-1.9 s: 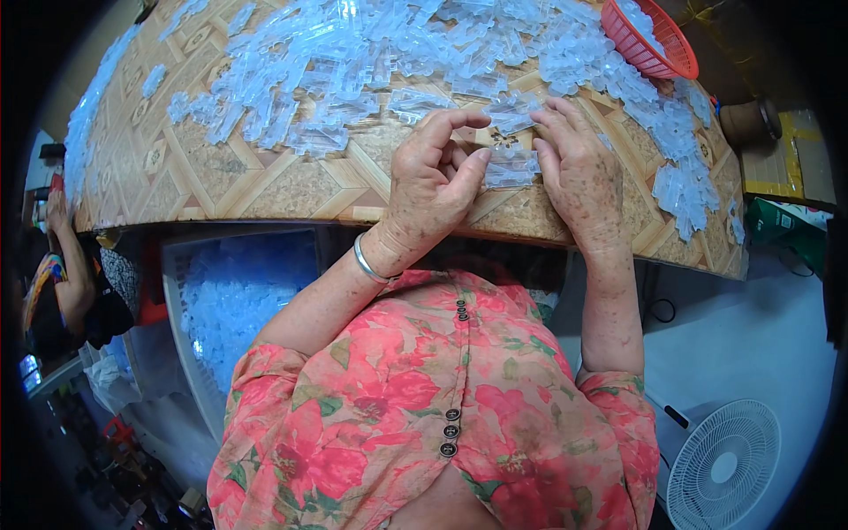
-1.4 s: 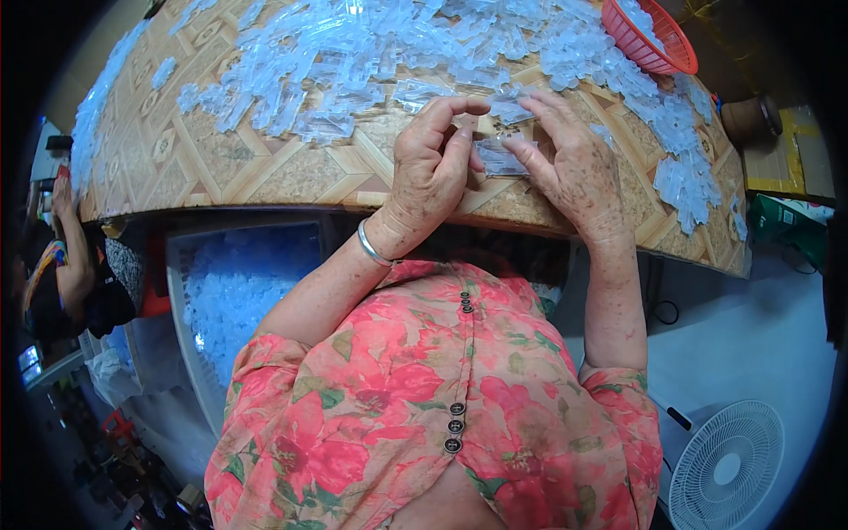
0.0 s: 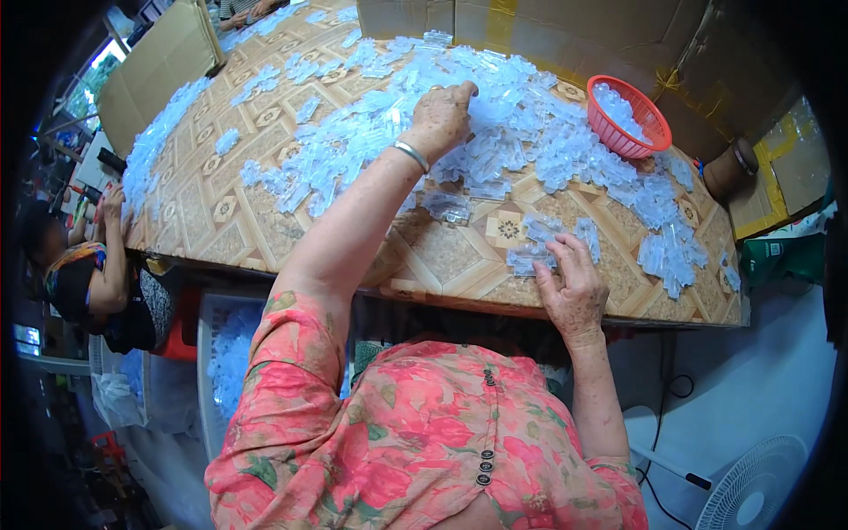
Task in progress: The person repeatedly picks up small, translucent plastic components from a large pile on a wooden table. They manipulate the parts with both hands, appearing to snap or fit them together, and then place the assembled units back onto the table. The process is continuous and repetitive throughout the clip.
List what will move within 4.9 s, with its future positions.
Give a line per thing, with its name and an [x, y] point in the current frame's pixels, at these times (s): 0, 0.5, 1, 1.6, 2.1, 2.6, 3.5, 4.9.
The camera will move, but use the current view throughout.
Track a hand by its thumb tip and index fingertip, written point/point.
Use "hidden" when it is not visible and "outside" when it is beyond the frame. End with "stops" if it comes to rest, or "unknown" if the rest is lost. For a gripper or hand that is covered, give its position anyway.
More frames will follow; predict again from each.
stack of clear plastic pieces: hidden [418, 127] [545, 252] [499, 248] [528, 246] [534, 264] [524, 249] [490, 195]
left hand: [465, 118]/[469, 94] [417, 120]/[419, 114] [534, 253]/[532, 244] [466, 241]/[498, 222] [489, 212]/[534, 226] [502, 224]/[526, 277] [516, 227]/[522, 240] [464, 190]/[485, 178]
right hand: [538, 266]/[552, 244] [540, 266]/[553, 245] [547, 265]/[566, 233] [552, 252]/[559, 229] [536, 261]/[556, 214] [487, 299]/[537, 225] [516, 270]/[535, 221] [495, 244]/[521, 192]

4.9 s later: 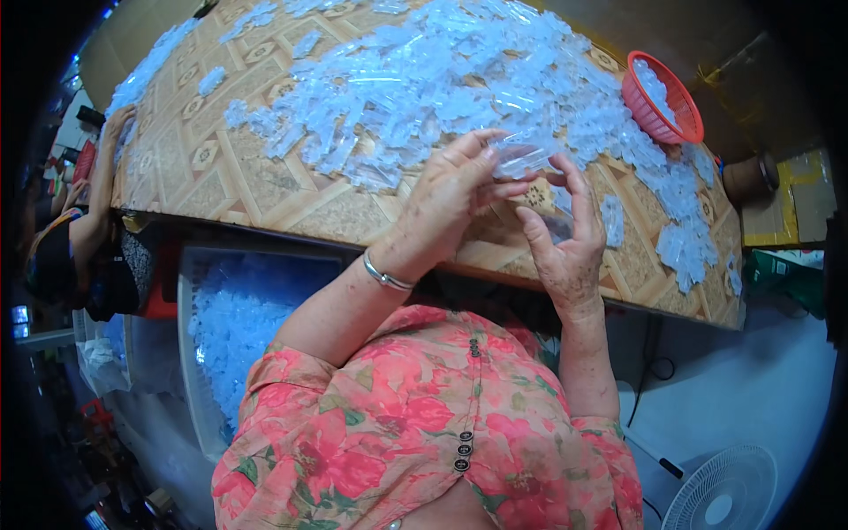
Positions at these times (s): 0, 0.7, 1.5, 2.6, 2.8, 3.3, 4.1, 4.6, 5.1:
stack of clear plastic pieces: [521, 156] [554, 219] [546, 206] [564, 231] [553, 224] [567, 262] [538, 199] [497, 176] [536, 195]
clear plastic piece: hidden hidden hidden [584, 238] [619, 224] [616, 221] hidden hidden hidden
clear plastic piece: hidden hidden hidden hidden hidden hidden hidden [571, 80] [582, 196]
left hand: [494, 147]/[515, 136] [533, 218]/[570, 233] [530, 183]/[560, 181] [547, 225]/[572, 193] [535, 204]/[567, 198] [566, 275]/[581, 239] [535, 207]/[534, 175] [487, 161]/[495, 158] [511, 176]/[527, 177]
right hand: [519, 212]/[556, 158] [554, 243]/[553, 188] [612, 225]/[628, 219] [560, 268]/[609, 198] [641, 238]/[613, 201] [632, 224]/[623, 207] [547, 64]/[568, 61] [563, 88]/[563, 96] [581, 210]/[581, 202]

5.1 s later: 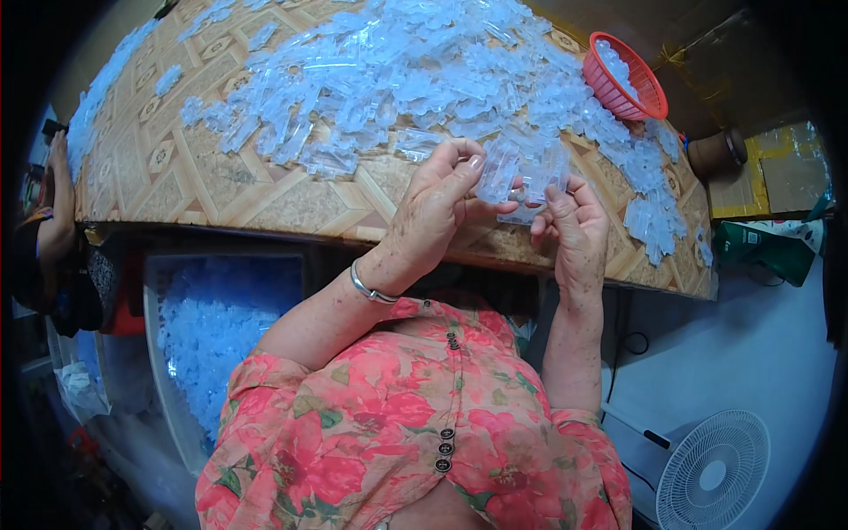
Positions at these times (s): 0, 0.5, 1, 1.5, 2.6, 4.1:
stack of clear plastic pieces: [501, 172] [529, 196] [522, 187] [512, 184] [480, 141] [502, 172]
small stack of clear plastic pieces: hidden hidden hidden [558, 200] [504, 202] hidden
left hand: [475, 154]/[490, 155] [501, 185]/[502, 175] [514, 200]/[501, 168] [479, 160]/[499, 162] [455, 125]/[472, 125] [513, 192]/[490, 145]
right hand: [547, 186]/[546, 179] [545, 199]/[560, 190] [502, 222]/[560, 155] [527, 233]/[566, 156] [448, 22]/[461, 6] [498, 212]/[545, 146]

